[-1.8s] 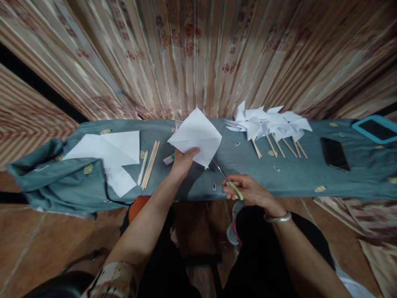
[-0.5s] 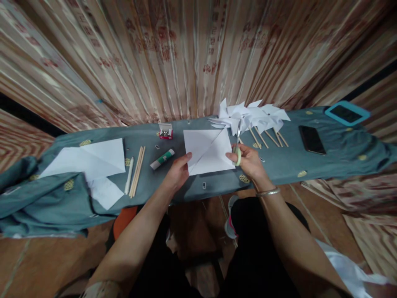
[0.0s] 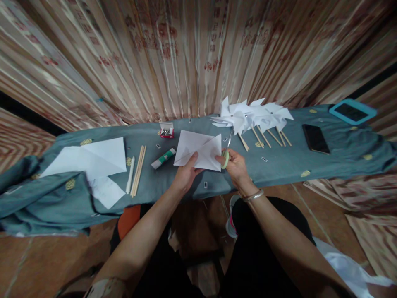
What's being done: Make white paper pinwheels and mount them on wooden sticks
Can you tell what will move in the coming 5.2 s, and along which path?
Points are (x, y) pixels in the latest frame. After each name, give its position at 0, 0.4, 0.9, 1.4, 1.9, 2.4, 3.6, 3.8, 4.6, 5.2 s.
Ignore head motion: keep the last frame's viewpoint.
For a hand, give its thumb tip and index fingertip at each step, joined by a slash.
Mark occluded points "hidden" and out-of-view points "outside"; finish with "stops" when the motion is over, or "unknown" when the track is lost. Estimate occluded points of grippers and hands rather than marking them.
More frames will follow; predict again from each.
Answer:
square of white paper with diagonal cuts: (199, 151) (186, 143) (183, 139) (186, 141) (187, 141) (187, 142) (190, 144) (193, 145) (195, 146) (196, 146)
green-handled scissors: (227, 152) (216, 165) (209, 178) (209, 178) (209, 177) (209, 178) (209, 177) stops
left hand: (199, 153)/(197, 147) (177, 144)/(181, 142) (173, 141)/(176, 138) (177, 143)/(181, 141) (177, 143)/(180, 140) (176, 143)/(179, 140) (180, 146)/(182, 142) (181, 147)/(184, 143) (183, 148)/(188, 145) (186, 148)/(191, 146)
right hand: (213, 156)/(220, 153) (209, 165)/(208, 169) (204, 183)/(202, 187) (204, 183)/(205, 190) (204, 184)/(203, 188) (204, 185)/(204, 188) (203, 186)/(203, 185) (203, 185)/(202, 185) stops

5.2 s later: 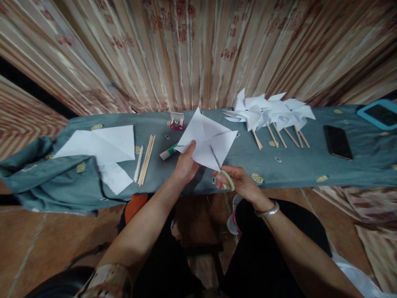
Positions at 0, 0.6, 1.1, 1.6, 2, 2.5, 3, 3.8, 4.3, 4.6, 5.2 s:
square of white paper with diagonal cuts: (207, 139) (207, 139) (208, 140) (208, 140) (208, 140) (197, 137) (210, 151) (210, 158) stops
green-handled scissors: (221, 171) (221, 170) (222, 170) (221, 170) (221, 170) (227, 173) (253, 159) (249, 150) stops
green and white glue stick: (169, 151) (169, 151) (169, 151) (169, 151) (169, 151) (169, 151) (169, 151) (172, 153) (173, 150) (181, 147) (225, 144)
white glue stick cap: hidden hidden hidden hidden hidden hidden hidden (181, 144) (182, 144) (188, 138) (200, 158)
left hand: (196, 140)/(202, 138) (196, 140)/(201, 138) (197, 142)/(201, 139) (197, 141)/(202, 139) (196, 142)/(202, 139) (187, 139)/(191, 135) (206, 151)/(206, 148) (184, 152)/(182, 143) (170, 156)/(171, 150) (180, 153)/(177, 149) (204, 161)/(204, 155)
right hand: (214, 176)/(214, 180) (213, 179)/(215, 179) (213, 177)/(214, 181) (213, 177)/(214, 181) (212, 178)/(216, 182) (219, 181)/(223, 179) (253, 165)/(255, 162) (252, 156)/(254, 156) (249, 152)/(251, 152) (230, 152)/(228, 151) (224, 148)/(223, 152)

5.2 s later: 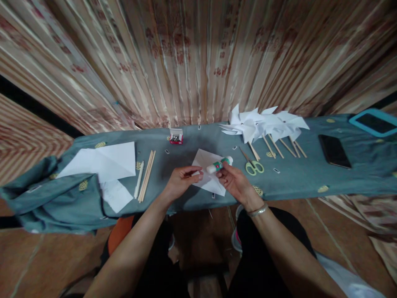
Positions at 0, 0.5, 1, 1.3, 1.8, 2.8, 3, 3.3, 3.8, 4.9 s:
green and white glue stick: (220, 165) (227, 157) (220, 160) (216, 162) (213, 161) (210, 162) (211, 163) (213, 164) stops
white glue stick cap: (198, 173) (192, 170) (187, 168) stops
left hand: (203, 177)/(203, 170) (192, 167)/(195, 156) (220, 198)/(217, 178) stops
right hand: (222, 163)/(221, 166) (226, 159)/(226, 161) (216, 167)/(219, 165) (213, 169)/(216, 166) (211, 168)/(215, 165) (207, 168)/(211, 166) (207, 170)/(211, 167) (209, 171)/(214, 170) (213, 170)/(217, 168) (209, 171)/(214, 168)

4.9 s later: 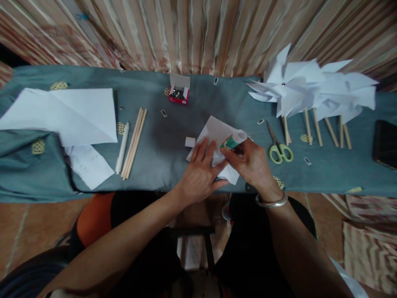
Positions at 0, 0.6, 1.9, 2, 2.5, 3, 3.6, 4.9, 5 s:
green and white glue stick: (233, 142) (263, 132) (219, 146) (218, 147) (190, 140) (176, 139) stops
white glue stick cap: (190, 142) hidden (196, 151) (195, 153) hidden hidden hidden hidden hidden
left hand: (228, 185)/(229, 161) (201, 154)/(206, 135) (200, 156)/(203, 145) (200, 157)/(203, 146) (182, 151)/(181, 140) (206, 175)/(210, 161) (219, 174)/(219, 171) (217, 166)/(222, 163) (217, 165)/(220, 163)
right hand: (221, 150)/(227, 147) (277, 124)/(261, 131) (225, 146)/(224, 144) (223, 148)/(223, 146) (232, 145)/(229, 139) (238, 170)/(226, 165) (239, 170)/(228, 164) (227, 158)/(225, 161) (227, 158)/(225, 161)

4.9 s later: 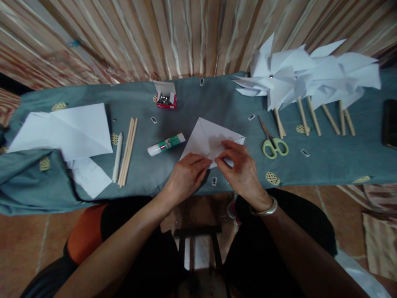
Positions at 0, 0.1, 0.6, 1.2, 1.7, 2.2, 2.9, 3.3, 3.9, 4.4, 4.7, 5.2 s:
square of white paper with diagonal cuts: (210, 147) (210, 147) (210, 146) (209, 147) (209, 146) (208, 148) (211, 149) (219, 153) (228, 158) stops
left hand: (208, 167)/(213, 164) (208, 166)/(212, 164) (208, 167)/(212, 164) (207, 168)/(212, 165) (210, 171)/(211, 166) (209, 171)/(210, 167) (207, 170)/(209, 167) (202, 164)/(208, 160) (205, 161)/(218, 152) (224, 181)/(226, 176) (222, 182)/(224, 178) (223, 185)/(231, 176)
right hand: (218, 158)/(217, 162) (218, 158)/(217, 162) (217, 158)/(213, 159) (220, 160)/(207, 154) (218, 154)/(207, 152) (217, 161)/(207, 154) (236, 139)/(231, 131) (246, 149)/(242, 145) (254, 162)/(252, 157) (256, 164)/(249, 166) (244, 174)/(239, 167) (233, 163)/(231, 165)

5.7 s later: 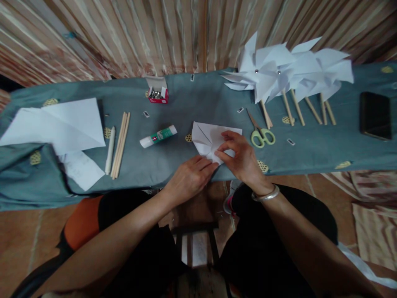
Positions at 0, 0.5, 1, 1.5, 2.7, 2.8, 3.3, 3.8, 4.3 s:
left hand: (213, 173)/(218, 167) (213, 172)/(218, 167) (213, 173)/(217, 167) (212, 173)/(217, 167) (186, 152)/(197, 150) (191, 154)/(200, 151) (209, 174)/(212, 169) (209, 177)/(211, 173) (210, 180)/(212, 176)
right hand: (217, 152)/(218, 154) (216, 152)/(218, 153) (216, 152)/(215, 150) (221, 159)/(209, 154) (234, 147)/(232, 141) (233, 150)/(231, 143) (240, 149)/(230, 144) (233, 164)/(227, 158) (222, 158)/(221, 161)

